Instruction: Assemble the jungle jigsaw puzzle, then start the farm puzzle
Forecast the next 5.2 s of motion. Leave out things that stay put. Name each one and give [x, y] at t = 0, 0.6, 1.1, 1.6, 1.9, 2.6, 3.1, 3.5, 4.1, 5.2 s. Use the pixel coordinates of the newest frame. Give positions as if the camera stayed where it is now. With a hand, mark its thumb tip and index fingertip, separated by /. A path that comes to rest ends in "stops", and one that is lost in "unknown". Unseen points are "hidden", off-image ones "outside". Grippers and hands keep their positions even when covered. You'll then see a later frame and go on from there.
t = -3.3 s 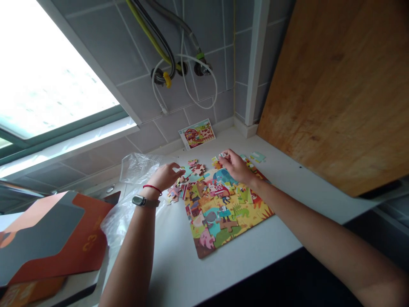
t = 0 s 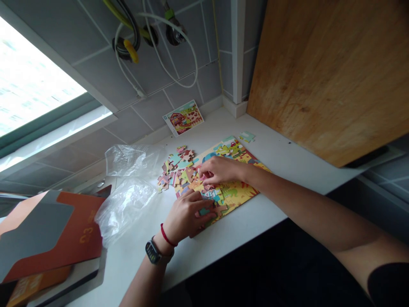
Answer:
red barn window puzzle piece: [206, 175] [209, 166] [207, 168] [202, 171] [204, 172] [202, 173] [203, 173] [203, 173] [201, 176] [191, 180]
left hand: [216, 213]/[215, 204] [215, 211]/[217, 199] [214, 210]/[218, 196] [213, 210]/[215, 196] [214, 210]/[215, 196] [214, 209]/[211, 194] [213, 211]/[211, 182] [216, 219]/[216, 191] [218, 220]/[217, 195] [218, 212]/[211, 188]
right hand: [204, 182]/[201, 180] [213, 175]/[204, 167] [211, 175]/[203, 168] [207, 171]/[203, 169] [209, 172]/[205, 171] [208, 170]/[207, 173] [208, 176]/[206, 172] [208, 180]/[202, 173] [204, 170]/[201, 170] [214, 142]/[214, 143]

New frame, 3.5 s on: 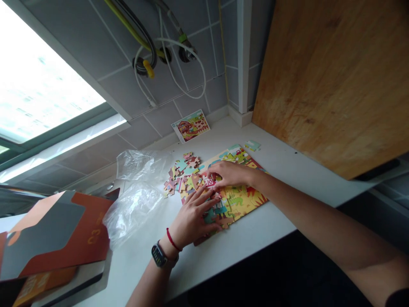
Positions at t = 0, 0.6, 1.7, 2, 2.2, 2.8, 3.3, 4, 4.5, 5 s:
cow-patterned puzzle piece: hidden hidden [225, 151] [218, 163] [221, 165] [207, 171] [208, 168] [211, 167] [209, 165] [202, 169]
left hand: [221, 228]/[221, 198] [223, 229]/[223, 203] [223, 220]/[217, 195] [224, 219]/[216, 194] [222, 218]/[216, 194] [220, 217]/[216, 193] [220, 217]/[216, 194] [217, 211]/[215, 194] [221, 220]/[215, 195] [194, 191]/[190, 183]
right hand: [214, 188]/[207, 180] [210, 177]/[206, 177] [220, 150]/[220, 151] [224, 171]/[218, 162] [230, 178]/[222, 167] [208, 176]/[212, 177] [207, 166]/[207, 166] [209, 175]/[212, 162] [211, 170]/[209, 163] [209, 171]/[203, 166]

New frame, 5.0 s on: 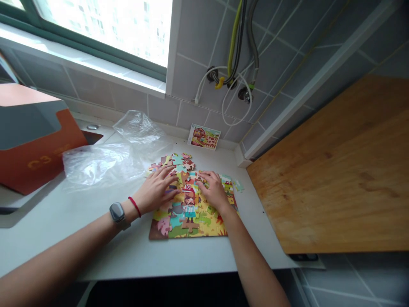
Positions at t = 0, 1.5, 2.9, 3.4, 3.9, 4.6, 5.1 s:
pink and brown pig puzzle piece: hidden [187, 152] [177, 185] [179, 194] [178, 213] [177, 225] [176, 227]
left hand: [179, 189]/[178, 180] [190, 160]/[192, 152] [183, 185]/[168, 187] [184, 183]/[175, 190] [176, 180]/[166, 191] [172, 206]/[159, 203] [161, 221]/[158, 214]
right hand: [199, 181]/[197, 174] [198, 180]/[197, 176] [188, 214]/[188, 183] [183, 200]/[177, 185] [182, 215]/[179, 206] [179, 220]/[183, 221] [178, 223]/[180, 223]

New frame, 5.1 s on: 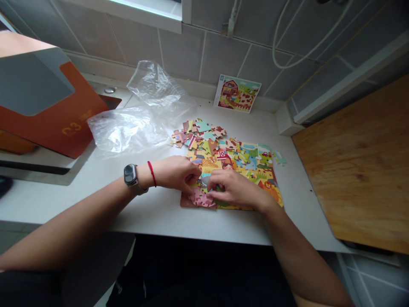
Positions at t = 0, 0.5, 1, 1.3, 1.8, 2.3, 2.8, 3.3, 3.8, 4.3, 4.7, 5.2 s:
left hand: [191, 191]/[188, 184] [192, 192]/[188, 184] [193, 193]/[189, 184] [192, 192]/[189, 185] [192, 192]/[189, 184] [193, 151]/[177, 159] [190, 141]/[183, 150] [187, 137]/[183, 147] [188, 136]/[180, 146] [193, 137]/[190, 147] [201, 151]/[194, 160] [199, 151]/[191, 165]
right hand: [209, 195]/[211, 195] [205, 208]/[200, 200] [204, 207]/[205, 203] [204, 208]/[206, 200] [202, 210]/[208, 202] [204, 210]/[210, 202] [203, 210]/[210, 201] [204, 213]/[211, 202] [200, 204]/[210, 195] [204, 185]/[205, 185] [205, 182]/[205, 182] [208, 175]/[208, 177]

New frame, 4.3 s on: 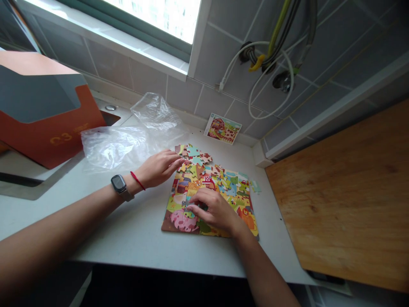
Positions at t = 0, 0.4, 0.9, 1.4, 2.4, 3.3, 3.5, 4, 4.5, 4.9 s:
left hand: [184, 161]/[179, 170] [190, 175]/[181, 183] [188, 174]/[178, 187] [182, 167]/[174, 185] [191, 184]/[193, 181] [198, 203]/[202, 195] [198, 210]/[204, 204] [197, 207]/[205, 208] [195, 203]/[204, 205] [201, 217]/[211, 216]
right hand: [188, 208]/[189, 208] [189, 205]/[189, 205] [193, 198]/[192, 200] [207, 180]/[206, 179] [199, 177]/[200, 166] [206, 205]/[208, 201] [218, 197]/[218, 195] [216, 198]/[213, 190] stops

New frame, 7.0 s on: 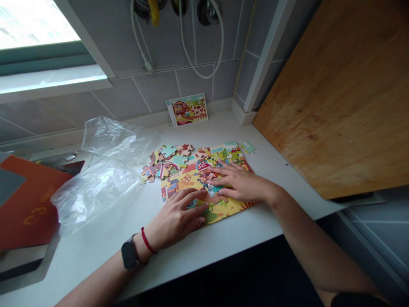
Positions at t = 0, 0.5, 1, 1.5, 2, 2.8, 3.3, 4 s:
left hand: [203, 217]/[209, 207] [207, 233]/[215, 206] [192, 205]/[201, 195] [193, 217]/[199, 199] [199, 237]/[202, 190] [200, 236]/[205, 195] stops
right hand: [219, 192]/[207, 184] [222, 206]/[206, 180] [225, 206]/[210, 181] [227, 210]/[216, 185] [211, 223]/[199, 196] [210, 217]/[201, 205] [209, 221]/[201, 209] [206, 223]/[199, 217]

